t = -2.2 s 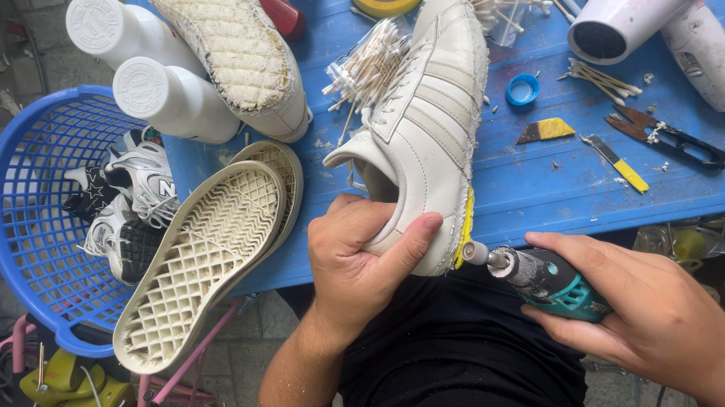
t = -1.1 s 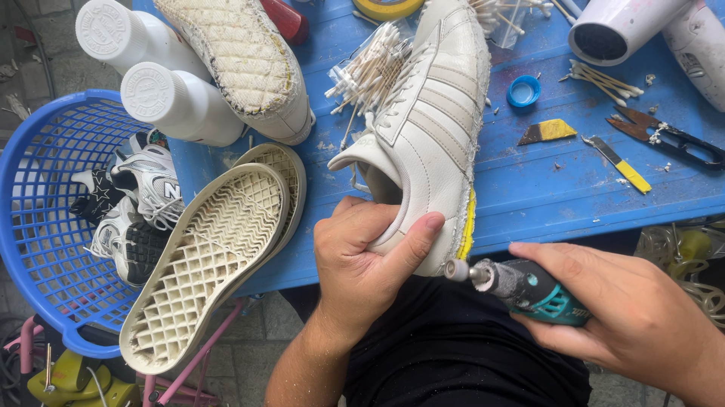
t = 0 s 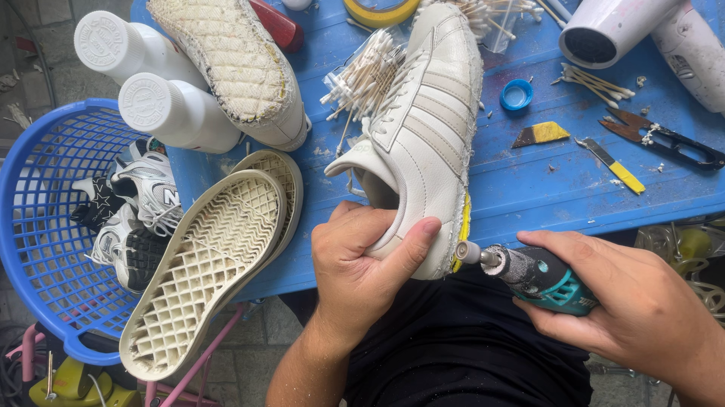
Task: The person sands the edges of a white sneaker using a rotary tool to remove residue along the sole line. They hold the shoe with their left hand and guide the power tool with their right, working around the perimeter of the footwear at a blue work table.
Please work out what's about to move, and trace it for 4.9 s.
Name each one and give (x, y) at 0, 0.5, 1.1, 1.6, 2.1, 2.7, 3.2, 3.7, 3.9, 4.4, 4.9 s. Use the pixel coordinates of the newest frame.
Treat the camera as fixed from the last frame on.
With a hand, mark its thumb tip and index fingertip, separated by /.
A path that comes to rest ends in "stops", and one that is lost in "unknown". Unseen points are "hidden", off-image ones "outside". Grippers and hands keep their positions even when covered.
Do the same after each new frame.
white sneaker with beige stripes: (424, 141) (425, 142) (424, 142) (425, 138) (427, 138) (429, 140) (431, 140) (433, 133) (447, 140) (466, 154) (471, 151)
teal and black rotary tool: (539, 277) (531, 282) (524, 288) (526, 288) (521, 291) (527, 289) (525, 290) (550, 299) (567, 313) (569, 309) (569, 300)
left hand: (434, 229)/(419, 223) (435, 231)/(421, 226) (435, 231)/(418, 228) (438, 227)/(421, 221) (441, 227)/(424, 223) (444, 226)/(426, 222) (445, 231)/(427, 227) (445, 235)/(433, 201) (450, 272)/(450, 200) (477, 254)/(463, 208) (494, 262)/(471, 218)
right hand: (524, 311)/(525, 236) (523, 315)/(519, 242) (517, 321)/(510, 248) (523, 316)/(521, 245) (517, 317)/(516, 249) (519, 316)/(523, 245) (519, 319)/(520, 247) (530, 326)/(532, 254) (534, 338)/(542, 267) (535, 344)/(550, 271) (531, 326)/(554, 259)

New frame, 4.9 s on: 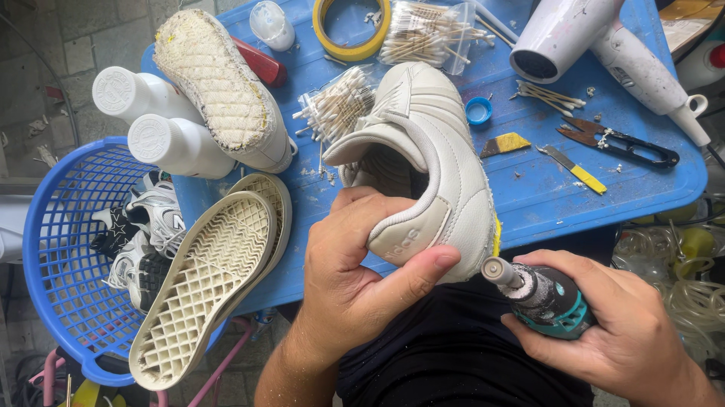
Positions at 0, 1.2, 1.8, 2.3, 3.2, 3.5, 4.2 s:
white sneaker with beige stripes: (421, 164) (424, 167) (375, 181) (391, 178) stops
teal and black rotary tool: (542, 298) (537, 303) (510, 306) (498, 313) (503, 307) stops
left hand: (449, 261)/(427, 222) (440, 267)/(422, 231) (379, 289)/(380, 253) (409, 288)/(393, 244) (415, 284)/(400, 241) stops
right hand: (509, 325)/(524, 260) (510, 328)/(524, 265) (492, 337)/(489, 279) (501, 339)/(488, 275) (504, 329)/(495, 272) stops

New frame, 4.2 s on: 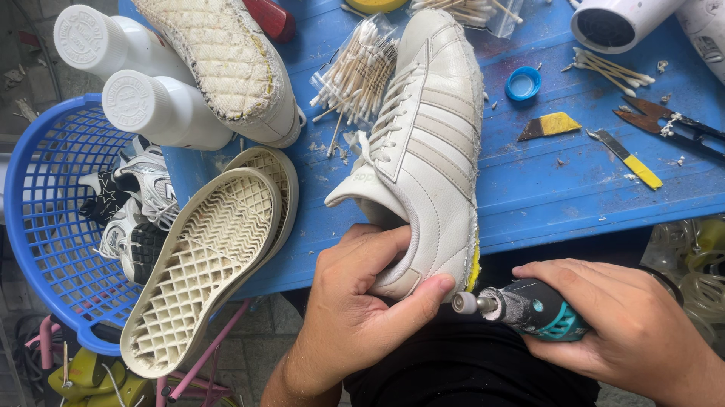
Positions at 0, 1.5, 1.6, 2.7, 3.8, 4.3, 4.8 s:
white sneaker with beige stripes: (427, 161) (460, 163) (467, 187) (475, 222) (405, 292) (415, 285) (419, 282)
teal and black rotary tool: (528, 309) (591, 326) (625, 340) (617, 336) (576, 324) (560, 310) (550, 300)
left hand: (446, 289)/(426, 236) (440, 315)/(434, 222) (449, 299)/(442, 226) (476, 329)/(463, 249) (435, 273)/(415, 199) (440, 315)/(422, 271) (451, 313)/(430, 264)
right hand: (526, 331)/(522, 271) (560, 351)/(569, 281) (577, 360)/(592, 284) (573, 371)/(593, 291) (547, 360)/(549, 295) (541, 343)/(546, 275) (540, 335)/(542, 266)

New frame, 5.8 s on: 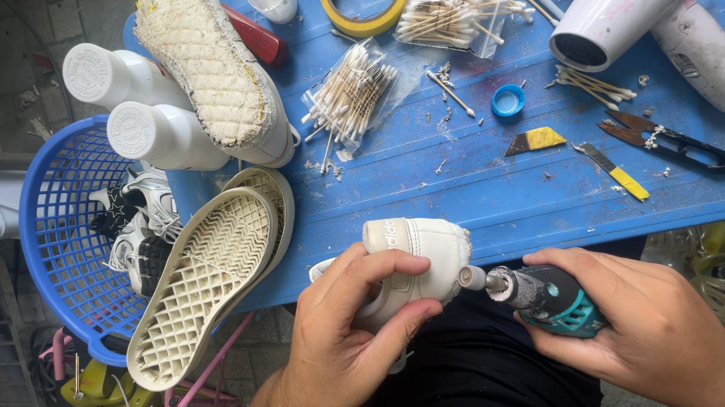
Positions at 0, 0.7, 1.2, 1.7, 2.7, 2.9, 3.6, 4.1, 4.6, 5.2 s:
white sneaker with beige stripes: (402, 283) (400, 283) (392, 271) (395, 260) (393, 245) (392, 246) (392, 245) (387, 245) (379, 245) (393, 244)
teal and black rotary tool: (542, 297) (535, 305) (541, 276) (532, 253) (525, 245) (526, 246) (532, 242) (552, 245) (570, 270) (552, 254)
left hand: (438, 312)/(418, 261) (438, 304)/(417, 253) (412, 237)/(420, 184) (426, 202)/(436, 164) (424, 191)/(434, 154) (424, 191)/(434, 154) (424, 189)/(434, 153) (419, 189)/(426, 156) (415, 202)/(430, 161) (425, 201)/(432, 167)
right hand: (531, 327)/(536, 260) (531, 333)/(532, 268) (522, 309)/(530, 246) (518, 286)/(530, 229) (514, 276)/(526, 220) (516, 277)/(528, 220) (520, 271)/(531, 220) (528, 279)/(537, 219) (536, 311)/(542, 266) (534, 289)/(540, 221)

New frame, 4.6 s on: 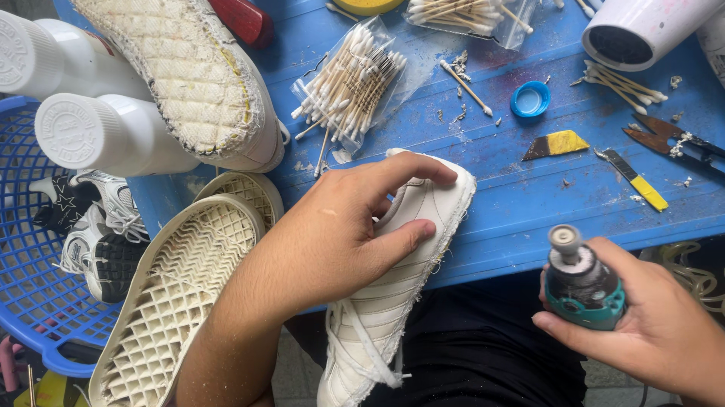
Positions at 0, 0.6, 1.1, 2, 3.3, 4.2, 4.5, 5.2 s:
white sneaker with beige stripes: (391, 280) (405, 276) (400, 280) (401, 282) (400, 283) (402, 282) (400, 281) (395, 276)
teal and black rotary tool: (581, 285) (564, 268) (558, 265) (553, 271) (545, 281) (542, 285) (538, 287) (567, 282)
left hand: (434, 230)/(451, 178) (444, 227)/(452, 184) (440, 227)/(449, 189) (439, 228)/(448, 186) (438, 227)/(446, 187) (439, 228)/(447, 185) (440, 226)/(449, 184) (446, 244)/(437, 184)
right hand: (542, 325)/(551, 279) (543, 305)/(553, 232) (540, 303)/(552, 227) (540, 306)/(551, 232) (536, 314)/(543, 240) (533, 320)/(538, 246) (531, 323)/(536, 250) (551, 317)/(557, 246)

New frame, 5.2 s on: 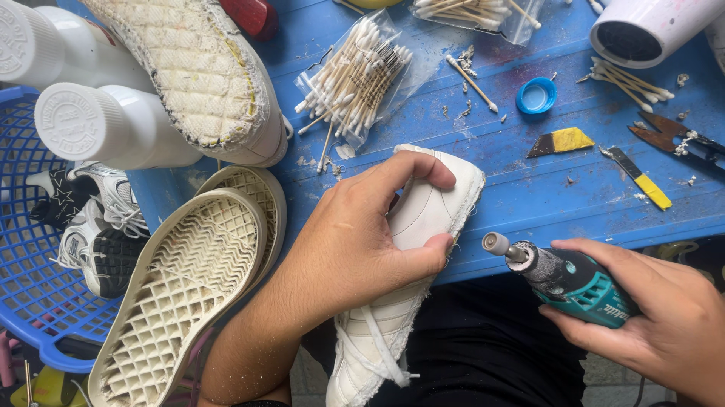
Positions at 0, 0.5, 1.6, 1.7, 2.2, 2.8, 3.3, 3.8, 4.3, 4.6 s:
teal and black rotary tool: (566, 283) (564, 278) (542, 285) (542, 285) (541, 284) (542, 283) (542, 284) (554, 288) (544, 288) (538, 283)
left hand: (450, 242)/(441, 183) (449, 231)/(442, 185) (443, 239)/(455, 187) (443, 239)/(455, 187) (443, 237)/(456, 189) (442, 237)/(455, 189) (441, 239)/(454, 188) (462, 242)/(438, 183) (427, 269)/(445, 159) (423, 277)/(457, 167)
right hand: (550, 317)/(557, 246) (546, 313)/(553, 244) (528, 320)/(533, 246) (529, 321)/(533, 246) (529, 320)/(534, 246) (529, 318)/(534, 244) (529, 320)/(534, 246) (537, 324)/(544, 248) (531, 325)/(534, 246) (528, 317)/(532, 242)

